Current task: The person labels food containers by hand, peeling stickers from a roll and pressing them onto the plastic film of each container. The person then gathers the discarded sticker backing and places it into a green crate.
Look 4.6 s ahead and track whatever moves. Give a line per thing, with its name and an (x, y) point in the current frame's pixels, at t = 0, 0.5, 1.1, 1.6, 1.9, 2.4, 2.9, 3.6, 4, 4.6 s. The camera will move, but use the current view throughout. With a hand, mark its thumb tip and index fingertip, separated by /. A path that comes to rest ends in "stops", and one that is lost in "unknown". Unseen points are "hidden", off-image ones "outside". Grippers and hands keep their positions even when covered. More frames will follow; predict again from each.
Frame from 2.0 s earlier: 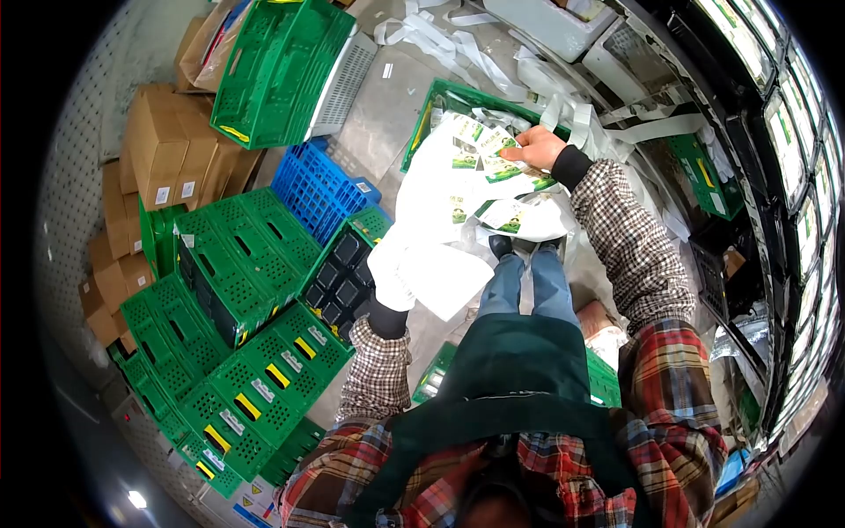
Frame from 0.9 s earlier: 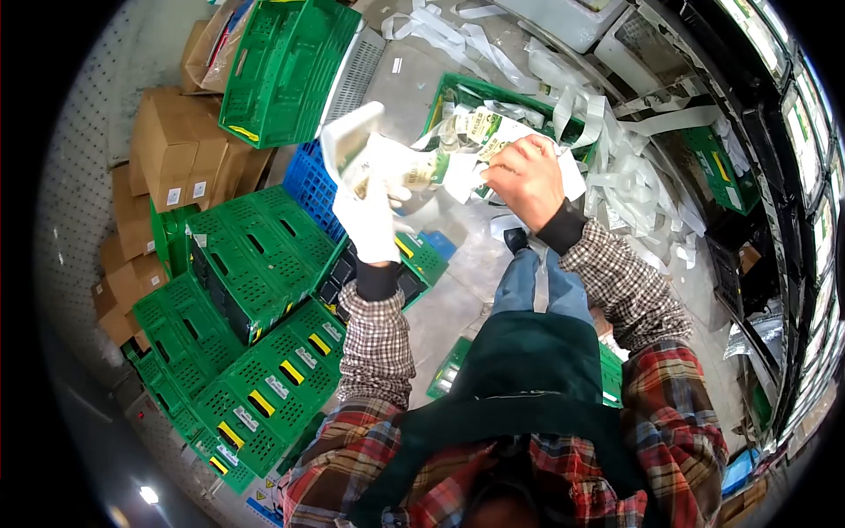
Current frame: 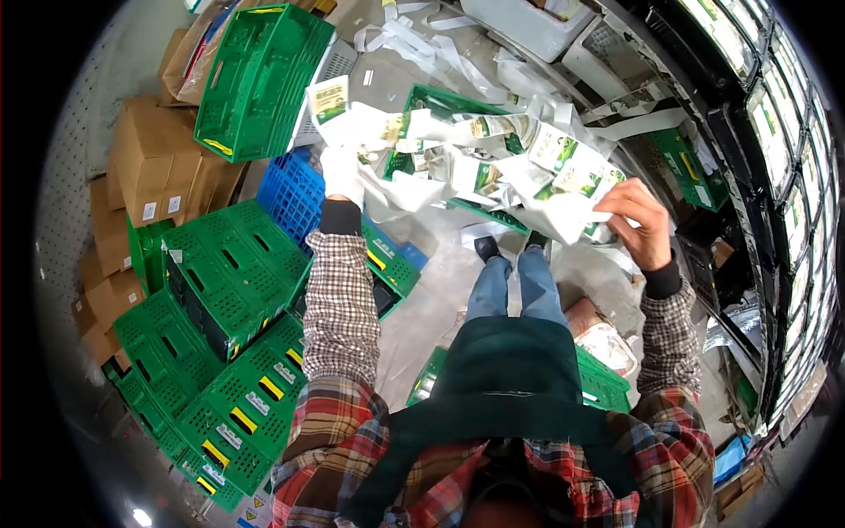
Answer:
long white strip of green-printed labels: (495, 165) (557, 175) (529, 222) (561, 293) (626, 341) (691, 324) (671, 314) (732, 319) (740, 297) (641, 310)
green and white product sticker: hidden hidden hidden hidden (682, 316) (721, 364) (773, 347) (795, 320) (798, 328) (798, 329)
left hand: (353, 137)/(354, 132) (377, 168)/(357, 147) (495, 231)/(511, 223) (496, 244)/(505, 213) (605, 286)/(637, 163) (688, 272)/(695, 250) (677, 296)/(666, 293) (737, 315)/(726, 310) (746, 296)/(734, 287) (651, 306)/(637, 297)
right hand: (607, 218)/(603, 208) (617, 196)/(615, 187) (585, 259)/(573, 250) (671, 364)/(670, 352) (709, 336)/(709, 320) (722, 378)/(738, 391) (762, 368)/(767, 356) (802, 323)/(798, 329) (794, 331)/(804, 335) (661, 269)/(653, 254)

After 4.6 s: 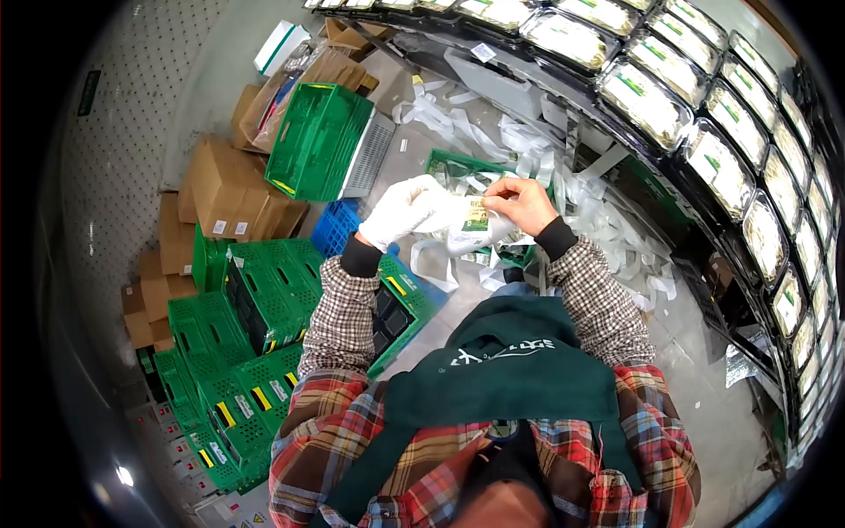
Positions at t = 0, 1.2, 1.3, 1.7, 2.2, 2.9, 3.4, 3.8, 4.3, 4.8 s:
long white strip of green-printed labels: (469, 222) (452, 209) (457, 213) (449, 213) (516, 195) (562, 219) (592, 216) (599, 215) (577, 220) (507, 220)
green and white product sticker: hidden hidden hidden hidden (543, 208) (831, 290) (811, 235) (805, 232) hidden hidden
green and white product sticker: hidden hidden hidden hidden (511, 159) (587, 183) (625, 178) (634, 172) (627, 178) (561, 232)
left hand: (442, 200)/(443, 202) (424, 202)/(428, 199) (425, 209)/(428, 207) (397, 208)/(400, 203) (509, 197)/(514, 183) (554, 210)/(560, 201) (584, 208)/(584, 199) (591, 204)/(594, 195) (571, 206)/(579, 196) (500, 202)/(506, 201)
right hand: (489, 201)/(489, 197) (477, 212)/(482, 209) (484, 214)/(490, 211) (561, 195)/(559, 200) (553, 188)/(545, 192) (828, 294)/(827, 295) (807, 244)/(807, 244) (802, 234)/(809, 228) (602, 193)/(592, 156) (575, 234)/(563, 226)

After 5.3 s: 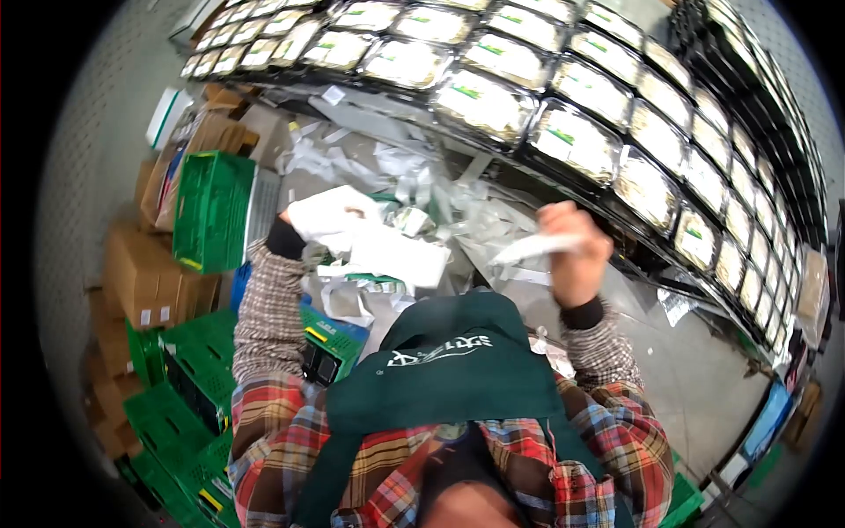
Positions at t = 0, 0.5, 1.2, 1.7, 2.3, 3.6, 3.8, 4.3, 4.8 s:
long white strip of green-printed labels: (393, 255) (404, 219) (337, 237) (272, 300) (245, 318) (255, 266) (254, 269) (278, 282) (307, 269)
green and white product sticker: (531, 247) (649, 176) (637, 186) stops
left hand: (369, 234)/(375, 231) (369, 219)/(375, 194) (328, 226)/(334, 209) (236, 316)/(231, 295) (224, 352)/(218, 329) (227, 291)/(226, 285) (214, 297)/(214, 295) (279, 307)/(258, 276) (317, 285)/(331, 256)
right hand: (565, 229)/(556, 218) (646, 175)/(649, 172) (489, 233)/(489, 184) (390, 204)/(387, 191) (262, 271)/(269, 264) (290, 233)/(301, 231) (315, 200)/(324, 189) (277, 270)/(284, 269) (330, 241)/(333, 228)

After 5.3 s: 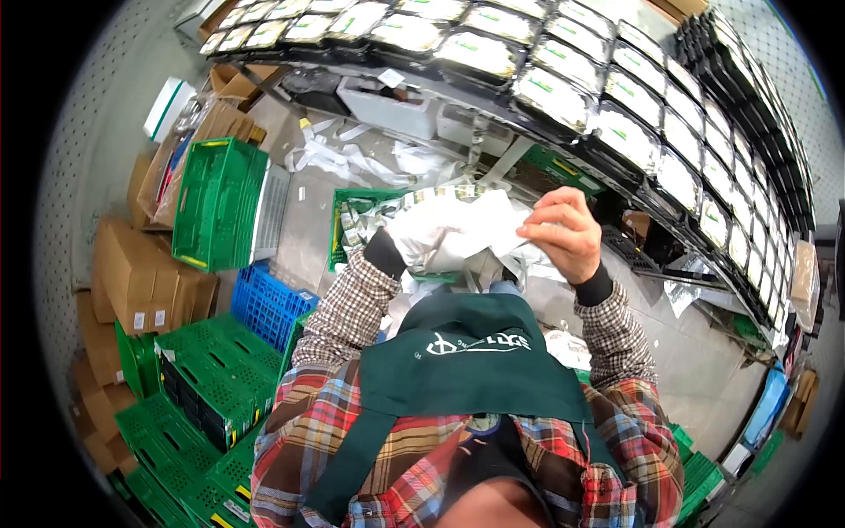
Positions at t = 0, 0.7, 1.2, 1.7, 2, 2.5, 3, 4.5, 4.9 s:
long white strip of green-printed labels: (473, 230) (566, 193) (556, 176) (541, 150) (500, 181) (402, 274) (402, 268) (331, 348) (261, 383)
green and white product sticker: (510, 227) (716, 160) (679, 127) hidden hidden hidden hidden hidden hidden
left hand: (465, 225)/(480, 221) (560, 193)/(557, 194) (549, 171)/(545, 167) (537, 149)/(529, 146) (442, 248)/(438, 220) (416, 298)/(407, 300) (411, 278)/(409, 279) (399, 409)/(397, 409) (275, 367)/(242, 352)
right hand: (526, 236)/(524, 229) (719, 156)/(720, 150) (678, 134)/(689, 116) (567, 154)/(554, 143) (580, 91)/(563, 90) (451, 223)/(448, 217) (406, 257)/(388, 255) (297, 224)/(292, 217) (116, 346)/(84, 344)

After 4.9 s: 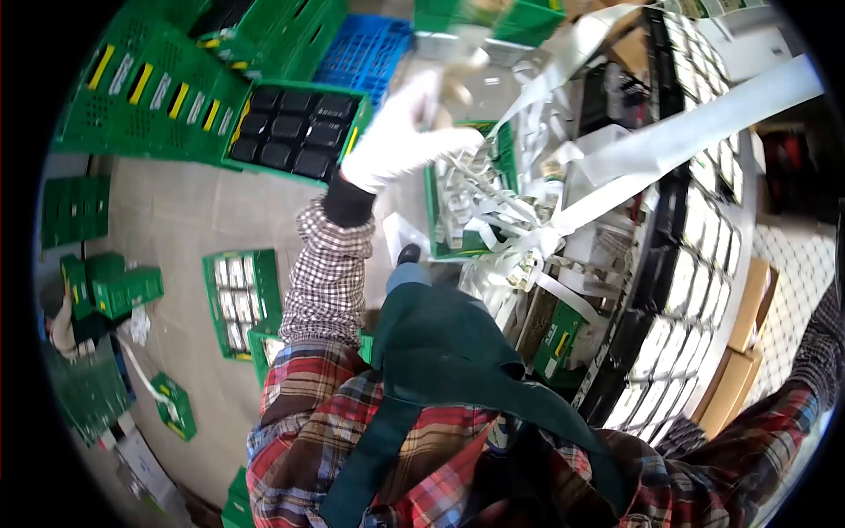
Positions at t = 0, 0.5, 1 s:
long white strip of green-printed labels: (581, 211) (710, 196) (635, 191)
left hand: (473, 152)/(466, 82) (684, 260)/(679, 161) (665, 172)/(685, 143)

